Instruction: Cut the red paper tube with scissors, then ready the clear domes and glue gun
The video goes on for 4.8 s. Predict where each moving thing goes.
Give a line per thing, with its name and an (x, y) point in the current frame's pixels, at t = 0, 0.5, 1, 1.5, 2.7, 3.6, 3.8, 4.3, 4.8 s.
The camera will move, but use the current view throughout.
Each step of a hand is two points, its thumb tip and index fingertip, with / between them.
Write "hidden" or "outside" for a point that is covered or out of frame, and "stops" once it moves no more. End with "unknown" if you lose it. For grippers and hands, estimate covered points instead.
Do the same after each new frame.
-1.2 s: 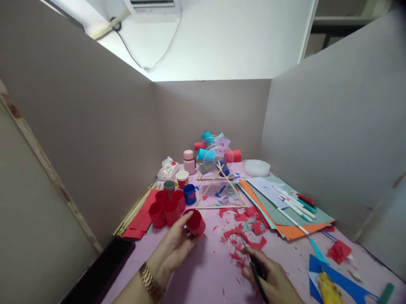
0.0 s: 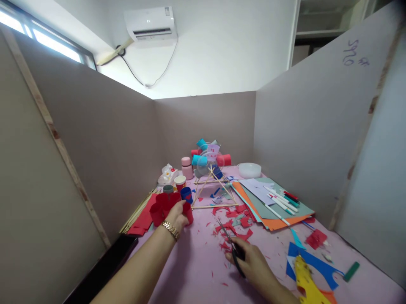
black-handled scissors: (233, 246) (233, 247) (233, 248) (234, 251) (241, 240) (240, 237) (241, 236) (243, 236) (242, 244)
left hand: (186, 195)/(187, 198) (181, 229)/(181, 225) (195, 251)/(187, 235) (171, 263)/(160, 252) (214, 254)/(200, 232) (213, 214)/(213, 227) (223, 221)/(222, 218) (212, 222)/(211, 230) (202, 228)/(203, 220)
right hand: (227, 253)/(227, 242) (228, 256)/(227, 245) (228, 255)/(228, 244) (228, 258)/(229, 245) (233, 244)/(232, 233) (251, 248)/(235, 229) (251, 246)/(234, 228) (252, 247)/(239, 228) (246, 246)/(239, 231)

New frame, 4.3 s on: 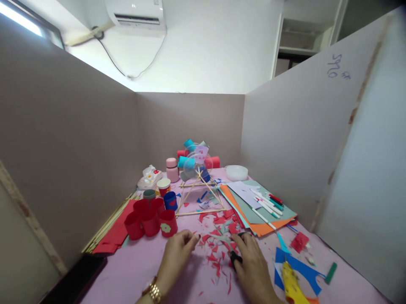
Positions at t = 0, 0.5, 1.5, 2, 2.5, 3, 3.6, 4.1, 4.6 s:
black-handled scissors: (232, 247) (231, 255) (237, 242) (257, 240) (258, 239) (264, 236) (289, 235) (284, 232) (271, 239)
pile of red paper scraps: (219, 231) (219, 231) (221, 229) (228, 229) (229, 223) (229, 223) (229, 223) (228, 215) (228, 217)
left hand: (199, 234)/(198, 243) (187, 241)/(189, 231) (213, 228)/(206, 216) (215, 249)/(209, 229) outside outside/(250, 303) outside/(272, 292) (241, 266)/(251, 251) (224, 238)/(210, 220)
right hand: (241, 258)/(228, 238) (235, 258)/(227, 241) (234, 246)/(233, 232) (244, 237)/(251, 227) (247, 238)/(252, 228) (252, 233)/(257, 226) (276, 227)/(283, 221) (270, 227)/(278, 224) (256, 233)/(266, 227)

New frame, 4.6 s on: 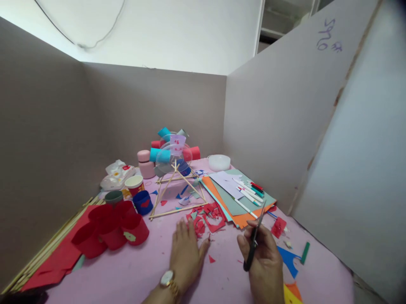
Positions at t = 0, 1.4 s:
black-handled scissors: (254, 239) (225, 247)
pile of red paper scraps: (207, 220) (198, 225)
left hand: (205, 238)/(189, 220) (196, 243)/(189, 219)
right hand: (238, 236)/(248, 225) (214, 250)/(219, 236)

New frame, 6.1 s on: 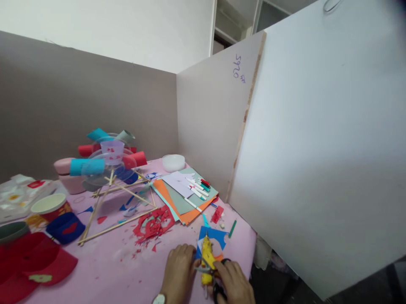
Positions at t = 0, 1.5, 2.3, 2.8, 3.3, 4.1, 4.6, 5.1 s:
black-handled scissors: hidden (168, 245) (171, 250) (180, 245) (181, 244) (181, 246) (178, 246) (175, 246)
pile of red paper scraps: (153, 225) (150, 229) (148, 233) stops
yellow glue gun: (207, 260) (219, 243) stops
left hand: (196, 260)/(197, 260) (149, 258)/(154, 238) (113, 283)/(122, 276) (129, 285)/(138, 274) (137, 276)/(144, 259) (126, 274)/(129, 252) (122, 278)/(131, 255) (116, 277)/(131, 261)

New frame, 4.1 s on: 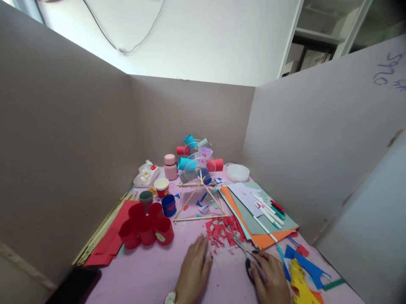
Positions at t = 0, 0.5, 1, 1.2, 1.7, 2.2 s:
left hand: (208, 258)/(208, 239) (205, 260)/(211, 243) (208, 258)/(214, 250) (197, 253)/(202, 244) (201, 257)/(203, 245) (201, 260)/(203, 247)

